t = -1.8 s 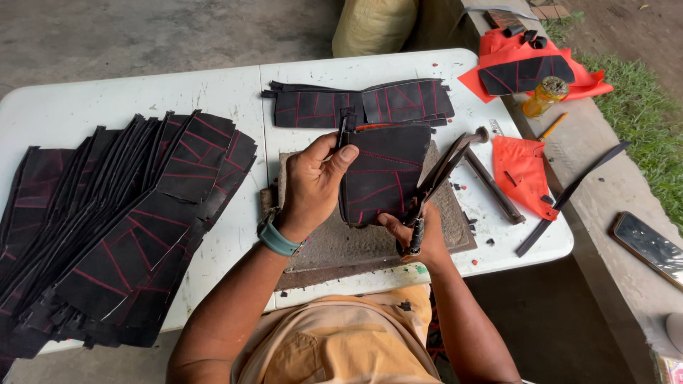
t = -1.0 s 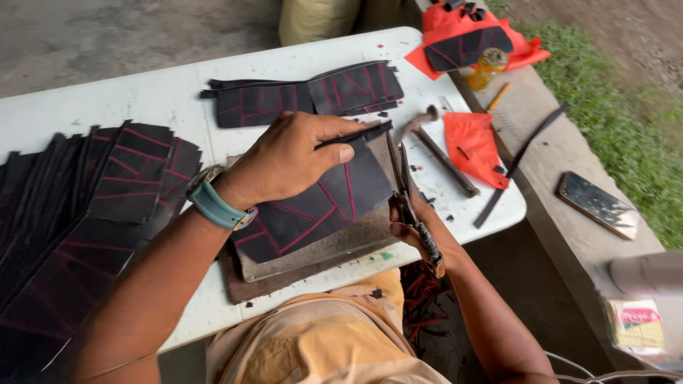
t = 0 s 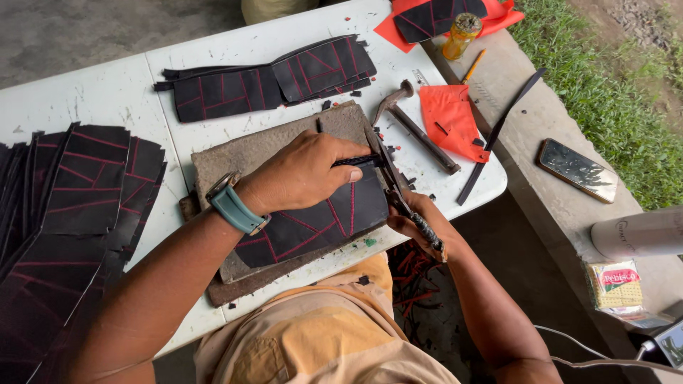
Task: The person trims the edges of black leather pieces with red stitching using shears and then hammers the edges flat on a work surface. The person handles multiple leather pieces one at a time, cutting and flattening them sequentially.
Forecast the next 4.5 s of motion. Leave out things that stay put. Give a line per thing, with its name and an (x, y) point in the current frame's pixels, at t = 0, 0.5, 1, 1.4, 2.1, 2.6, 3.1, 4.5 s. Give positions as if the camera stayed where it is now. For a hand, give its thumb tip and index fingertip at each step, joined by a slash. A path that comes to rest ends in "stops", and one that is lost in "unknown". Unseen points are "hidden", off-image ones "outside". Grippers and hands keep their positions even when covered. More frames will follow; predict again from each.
black leather piece with red stitching: (315, 217) (320, 217) (308, 219) (302, 235) (306, 242) (284, 209) (241, 186) (321, 123)
large metal shears: (397, 192) (400, 198) (437, 120) (424, 108) (428, 115) (428, 115) (427, 111) (351, 215)
left hand: (360, 172)/(366, 149) (367, 173)/(374, 148) (287, 174)/(286, 160) (281, 217)/(254, 171) (302, 220)/(290, 187) (298, 299)/(308, 274) (252, 198)/(249, 167) (309, 148)/(299, 118)
right hand: (391, 220)/(397, 218) (386, 222)/(393, 219) (445, 145)/(456, 123) (448, 123)/(449, 100) (388, 193)/(388, 181) (325, 188)/(309, 176) (440, 144)/(446, 122) (347, 247)/(341, 228)

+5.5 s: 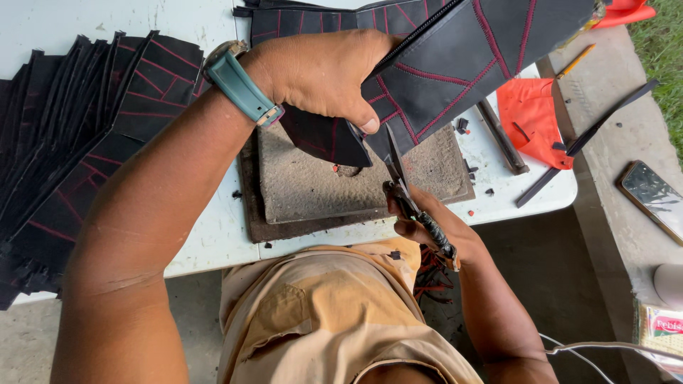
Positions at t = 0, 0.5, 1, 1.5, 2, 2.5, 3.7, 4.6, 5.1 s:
black leather piece with red stitching: (416, 96) (427, 100) (432, 104) (439, 103) (387, 93) (383, 93) (397, 96) (358, 132) (312, 123)
large metal shears: (406, 197) (407, 197) (406, 193) (408, 194) (411, 197) (413, 193) (415, 196) (451, 139) (420, 120)
left hand: (368, 131)/(407, 79) (373, 129)/(421, 75) (375, 129)/(429, 68) (381, 132)/(437, 71) (380, 123)/(384, 96) (386, 125)/(387, 99) (382, 75)/(377, 17) (369, 146)/(355, 108) (295, 97)/(318, 53)
right hand: (395, 229)/(393, 207) (398, 229)/(396, 211) (400, 225)/(404, 213) (406, 223)/(412, 218) (395, 221)/(384, 181) (387, 207)/(387, 182) (391, 215)/(381, 184) (412, 173)/(401, 150) (378, 157)/(384, 136)

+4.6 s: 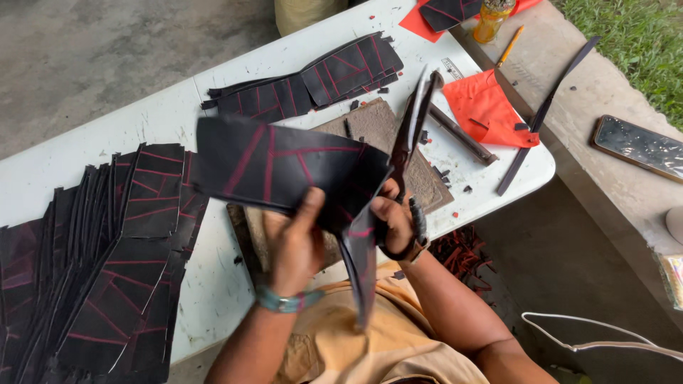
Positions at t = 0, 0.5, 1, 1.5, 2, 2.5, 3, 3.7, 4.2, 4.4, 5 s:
black leather piece with red stitching: (315, 181) (279, 185) (286, 174) (281, 139) (292, 146) (290, 146) (291, 143) (264, 148) stops
large metal shears: (403, 160) (367, 154) (384, 160) (380, 217) (365, 217) (365, 215) (367, 214) (350, 205) stops
left hand: (315, 193)/(297, 166) (258, 170)/(264, 132) (320, 195)/(316, 216) (295, 166)/(298, 155) (312, 180)/(312, 159) (314, 180)/(314, 163) (316, 178)/(312, 163) (308, 171)/(312, 172) (308, 169)/(307, 160) (311, 173)/(316, 172) (309, 174)/(311, 167)
right hand: (379, 200)/(366, 182) (342, 195)/(344, 176) (356, 200)/(357, 204) (380, 251)/(376, 239) (364, 247)/(358, 226) (362, 244)/(374, 233) (366, 243)/(364, 231) (343, 240)/(338, 224) (342, 243)/(338, 227) (339, 241)/(337, 226) (340, 238)/(343, 230)

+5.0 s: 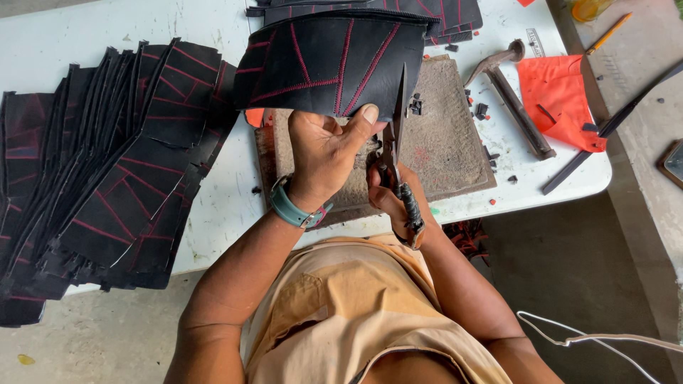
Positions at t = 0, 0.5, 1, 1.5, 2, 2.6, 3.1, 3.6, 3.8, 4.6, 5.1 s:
black leather piece with red stitching: (329, 66) (327, 69) (346, 78) (359, 111) (363, 171) (357, 199) (353, 207) (351, 204) (345, 202) (345, 202) (338, 193)
large metal shears: (393, 158) (392, 160) (406, 171) (413, 179) (424, 169) (404, 165) (399, 165) (395, 164) (403, 163) (408, 149) (423, 145)
left hand: (372, 112)/(375, 103) (372, 118)/(375, 110) (365, 183)/(345, 176) (359, 85)/(333, 62) (373, 156)/(369, 111) (392, 142)/(389, 131) (384, 145)/(379, 134) (383, 141)/(377, 135) (366, 135)/(359, 126) (358, 138)/(364, 144) (347, 173)/(353, 152)
right hand: (373, 192)/(377, 184) (372, 195)/(373, 183) (382, 196)/(389, 189) (390, 225)/(396, 215) (395, 217)/(383, 190) (377, 216)/(366, 202) (375, 215)/(358, 188) (366, 208)/(349, 190) (376, 190)/(359, 174) (376, 187)/(356, 173) (395, 176)/(376, 161)

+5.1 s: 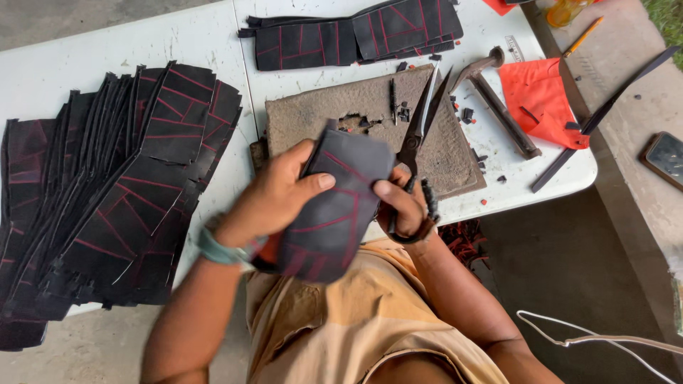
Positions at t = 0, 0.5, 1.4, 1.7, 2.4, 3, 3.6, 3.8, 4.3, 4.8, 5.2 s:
black leather piece with red stitching: (333, 205) (299, 190) (325, 138) (318, 138) (322, 102) (319, 103) (321, 106) (322, 106) (338, 99) (368, 157) (358, 180)
large metal shears: (412, 155) (387, 150) (422, 143) (407, 148) (396, 217) (387, 186) (389, 184) (390, 184) (401, 174) (444, 144) (422, 155)
left hand: (339, 185)/(345, 165) (324, 172)/(345, 153) (351, 187)/(357, 173) (353, 192)/(359, 187) (334, 138)/(330, 104) (360, 145)/(353, 119) (366, 150)/(364, 135) (366, 152)/(364, 141) (306, 112)/(269, 73) (353, 176)/(352, 152) (366, 166)/(315, 50)
right hand: (387, 186)/(368, 172) (356, 185)/(359, 175) (381, 189)/(371, 167) (384, 190)/(370, 176) (390, 252)/(387, 235) (365, 217)/(362, 195) (368, 217)/(359, 188) (370, 214)/(360, 186) (383, 217)/(372, 196) (411, 204)/(386, 152) (391, 210)/(379, 159)

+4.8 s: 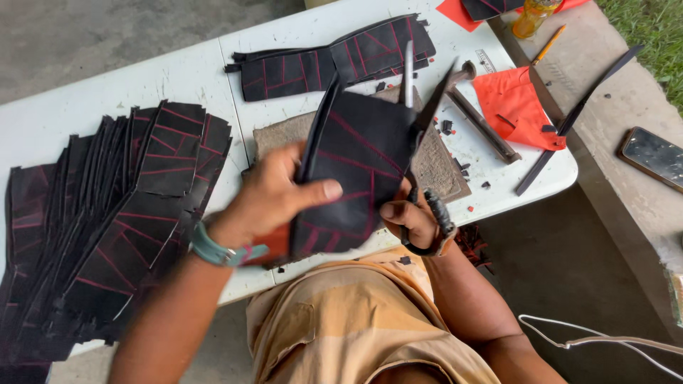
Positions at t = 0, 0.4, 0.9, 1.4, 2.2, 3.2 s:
black leather piece with red stitching: (350, 173) (345, 195) (348, 214) (345, 217) (350, 188) (242, 129)
large metal shears: (418, 155) (402, 167) (395, 178) (388, 177) (412, 152) (469, 102)
left hand: (336, 191)/(334, 169) (344, 180)/(288, 83) (378, 151)/(377, 137) (373, 156)/(360, 156) (318, 130)/(312, 101) (255, 168)/(246, 156)
right hand: (393, 213)/(367, 167) (377, 220)/(363, 175) (368, 225)/(355, 184) (362, 226)/(344, 199) (368, 192)/(360, 164) (443, 128)/(454, 106)

